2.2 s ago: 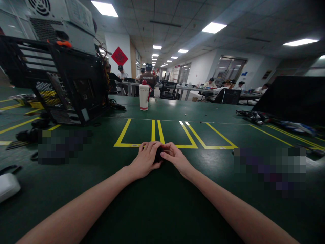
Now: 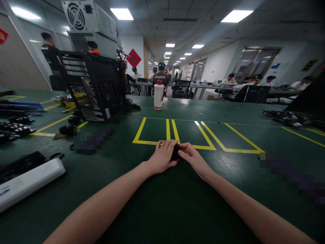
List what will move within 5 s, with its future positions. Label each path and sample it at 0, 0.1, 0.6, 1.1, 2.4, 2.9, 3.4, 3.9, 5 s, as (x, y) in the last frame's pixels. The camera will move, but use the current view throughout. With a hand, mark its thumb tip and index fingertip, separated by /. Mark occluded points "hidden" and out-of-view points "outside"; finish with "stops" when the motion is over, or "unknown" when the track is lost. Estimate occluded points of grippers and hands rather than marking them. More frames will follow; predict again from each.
small black device: (175, 152) (175, 153) (175, 153) (176, 153) (176, 153) (165, 159) (167, 159) stops
left hand: (177, 161)/(180, 143) (178, 161)/(180, 143) (176, 161)/(180, 146) (177, 161)/(180, 145) (178, 161)/(180, 146) (166, 166)/(171, 150) (169, 167)/(172, 150) stops
right hand: (180, 152)/(179, 148) (180, 153)/(179, 148) (180, 158)/(181, 149) (180, 159)/(181, 149) (180, 153)/(180, 147) (169, 167)/(170, 155) (171, 166)/(172, 153) (173, 165)/(172, 154) (174, 163)/(174, 156)

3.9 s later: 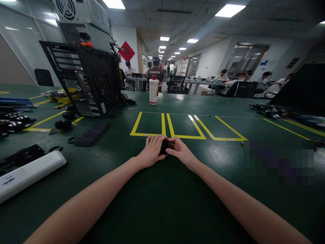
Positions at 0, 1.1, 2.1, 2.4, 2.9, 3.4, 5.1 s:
left hand: (166, 154)/(168, 139) (166, 154)/(168, 138) (167, 154)/(169, 139) (166, 154)/(169, 139) (168, 154)/(169, 139) (167, 146)/(165, 134) unknown
right hand: (168, 150)/(167, 142) (168, 149)/(169, 143) (169, 148)/(169, 142) (169, 153)/(170, 143) (172, 149)/(171, 139) (171, 154)/(171, 144) (136, 217)/(134, 200)

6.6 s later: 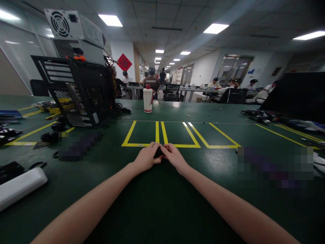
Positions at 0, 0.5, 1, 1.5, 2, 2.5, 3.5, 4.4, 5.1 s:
left hand: (161, 158)/(162, 148) (164, 153)/(163, 139) (159, 159)/(163, 143) (160, 161)/(161, 142) (160, 161)/(162, 143) (159, 160)/(161, 143) (159, 163)/(162, 146) stops
right hand: (161, 147)/(161, 148) (163, 148)/(162, 144) (163, 154)/(162, 149) (162, 154)/(161, 147) (162, 151)/(162, 148) (161, 153)/(161, 149) (159, 158)/(160, 150) (161, 153)/(161, 148) (160, 156)/(160, 150)

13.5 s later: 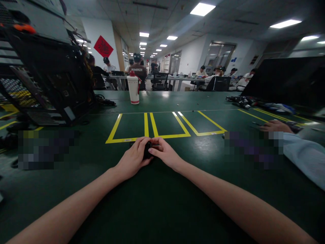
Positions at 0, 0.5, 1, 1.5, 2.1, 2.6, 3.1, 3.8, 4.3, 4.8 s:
right hand: (150, 150)/(149, 142) (151, 149)/(151, 145) (150, 156)/(151, 144) (149, 153)/(150, 144) (149, 153)/(150, 145) (150, 150)/(148, 144) (149, 157)/(151, 146) (150, 152)/(151, 147) (149, 154)/(151, 146) (150, 157)/(151, 146)

